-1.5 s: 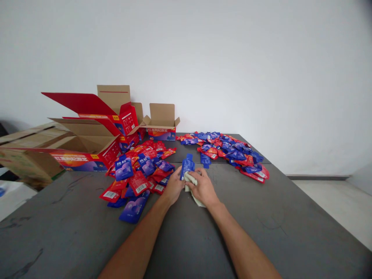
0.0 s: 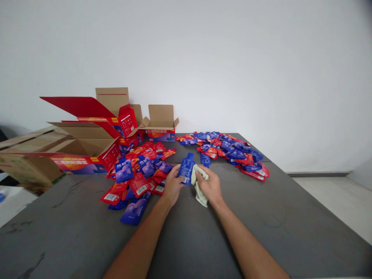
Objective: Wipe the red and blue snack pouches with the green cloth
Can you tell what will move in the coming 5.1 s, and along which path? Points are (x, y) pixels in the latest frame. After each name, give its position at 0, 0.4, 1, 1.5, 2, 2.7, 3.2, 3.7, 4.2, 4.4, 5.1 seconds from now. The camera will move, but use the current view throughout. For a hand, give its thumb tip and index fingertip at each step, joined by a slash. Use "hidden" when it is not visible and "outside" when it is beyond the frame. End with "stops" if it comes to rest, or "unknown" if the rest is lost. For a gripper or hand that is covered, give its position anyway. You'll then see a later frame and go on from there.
pale green cloth: (200, 186) (192, 188) (200, 182) (194, 190) (192, 192) (193, 191) (217, 184) (219, 183) (211, 186) (209, 186) (196, 188)
blue snack pouch: (187, 169) (189, 167) (191, 179) (189, 172) (179, 162) (169, 164) stops
blue snack pouch: (205, 160) (205, 160) (205, 160) (205, 160) (205, 160) (205, 160) (205, 160) (206, 162) (195, 175) (195, 175) (188, 174)
left hand: (186, 178)/(184, 165) (188, 174)/(189, 166) (192, 185)/(194, 168) (188, 179)/(187, 167) (177, 178)/(178, 160) (167, 172)/(165, 166) (205, 172)/(205, 164) (212, 174)/(211, 169) (200, 184)/(195, 183) (198, 185)/(194, 179) (182, 173)/(186, 175)
right hand: (198, 172)/(197, 167) (191, 177)/(188, 171) (200, 173)/(197, 167) (192, 181)/(186, 175) (191, 183)/(185, 178) (193, 182)/(189, 177) (218, 173)/(216, 171) (220, 173)/(218, 170) (212, 175)/(209, 173) (210, 176)/(207, 173) (195, 179)/(190, 174)

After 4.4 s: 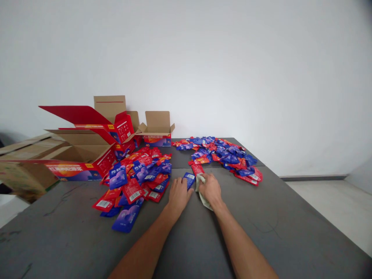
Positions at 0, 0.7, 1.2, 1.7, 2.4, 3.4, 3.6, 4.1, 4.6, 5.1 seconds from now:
pale green cloth: (202, 191) (188, 194) (193, 187) (184, 193) (185, 192) (182, 196) (185, 195) (194, 192) (197, 192) (191, 196)
blue snack pouch: (188, 181) (181, 179) (185, 188) (182, 175) (177, 177) (179, 171) (176, 170) (163, 169) stops
red snack pouch: (197, 168) (196, 170) (196, 170) (196, 170) (196, 170) (196, 170) (196, 170) (196, 170) (189, 180) (186, 173)
left hand: (191, 190)/(187, 184) (174, 178)/(179, 180) (182, 191)/(189, 176) (179, 187)/(179, 170) (179, 178)/(181, 171) (177, 177)/(178, 168) (176, 178)/(178, 167) (161, 174)/(164, 170) (179, 184)/(183, 179) (183, 185)/(181, 174)
right hand: (202, 181)/(199, 178) (187, 184)/(182, 179) (193, 179)/(189, 173) (185, 187)/(179, 180) (184, 182)/(181, 176) (183, 188)/(176, 182) (186, 187)/(180, 181) (193, 182)/(192, 179) (195, 180)/(194, 179) (188, 185)/(186, 183)

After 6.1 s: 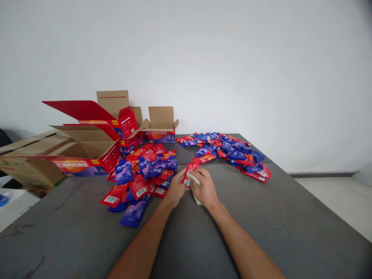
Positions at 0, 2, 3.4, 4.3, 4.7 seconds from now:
pale green cloth: (195, 187) (191, 193) (191, 194) (206, 188) (214, 186)
red snack pouch: (191, 174) hidden (171, 161) (158, 167) (158, 167)
right hand: (195, 179)/(189, 172) (188, 182)/(184, 176) (189, 183)/(184, 178) (205, 175)/(202, 171) (216, 172)/(212, 169)

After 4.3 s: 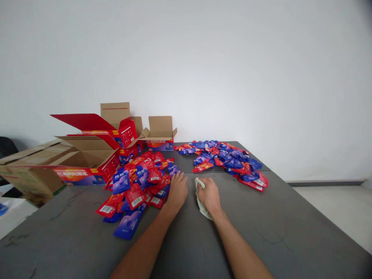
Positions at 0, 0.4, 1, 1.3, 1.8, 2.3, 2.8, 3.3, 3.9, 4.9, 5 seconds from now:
pale green cloth: (201, 198) (210, 196) (204, 194) (191, 197) (195, 194) (196, 192) (185, 204) (190, 199) (184, 202) (184, 208) (185, 210)
red snack pouch: (202, 167) (206, 165) (194, 175) (184, 181) (187, 187) (187, 189) (183, 178) stops
left hand: (184, 183)/(188, 178) (204, 174)/(206, 166) (190, 178)/(194, 176) (185, 190)/(187, 178) (188, 199)/(191, 177) (189, 200)/(193, 178) (183, 191)/(184, 173) (179, 184)/(175, 172) (180, 181)/(180, 171) (178, 177)/(184, 177) (177, 177)/(183, 177)
right hand: (200, 184)/(197, 180) (211, 181)/(208, 178) (204, 181)/(201, 176) (189, 188)/(187, 181) (194, 185)/(190, 178) (196, 183)/(193, 176) (183, 194)/(177, 188) (188, 185)/(187, 180) (183, 192)/(179, 185) (181, 201)/(174, 196) (181, 202)/(173, 198)

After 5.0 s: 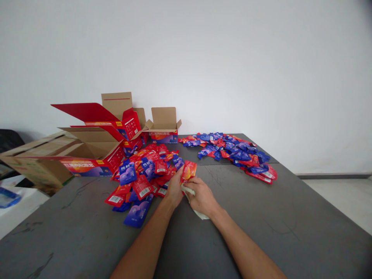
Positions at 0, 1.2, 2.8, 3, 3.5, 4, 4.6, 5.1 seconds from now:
pale green cloth: (194, 201) (219, 212) stops
red snack pouch: (189, 172) (167, 165) (145, 176) stops
bunch of red and blue pouches: (256, 164) (256, 164) (256, 164) (256, 164) (249, 159) (247, 164) (243, 177) (249, 181)
left hand: (185, 168)/(191, 168) (169, 173)/(166, 161) (228, 174)/(226, 178) (246, 164)/(241, 152) (251, 161)/(246, 151) (248, 167)/(243, 158) (238, 185)/(234, 172) (220, 169)/(223, 170)
right hand: (189, 193)/(182, 189) (173, 186)/(169, 174) (239, 176)/(235, 180) (262, 162)/(260, 158) unknown

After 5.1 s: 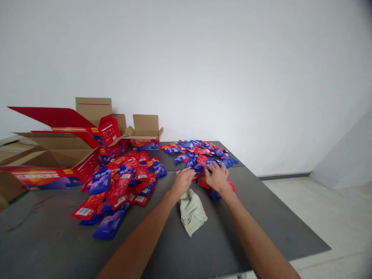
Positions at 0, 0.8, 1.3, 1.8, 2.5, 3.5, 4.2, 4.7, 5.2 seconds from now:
pale green cloth: (192, 212) (192, 212) (190, 213) (174, 201) (177, 196) (175, 200) (178, 196) (174, 207) (183, 202)
blue snack pouch: hidden (178, 187) (169, 182) (170, 176) (172, 180) hidden (168, 186) (164, 174) (139, 169)
left hand: (193, 173)/(196, 174) (174, 191)/(175, 184) (167, 181)/(165, 181) (169, 190)/(170, 171) (171, 193)/(175, 172) unknown
right hand: (206, 170)/(206, 166) (188, 177)/(186, 178) (186, 194)/(186, 187) (169, 190)/(167, 183) (177, 182)/(171, 178) (174, 183)/(170, 179) (179, 180)/(175, 175) (172, 188)/(164, 184) (183, 185)/(180, 178)

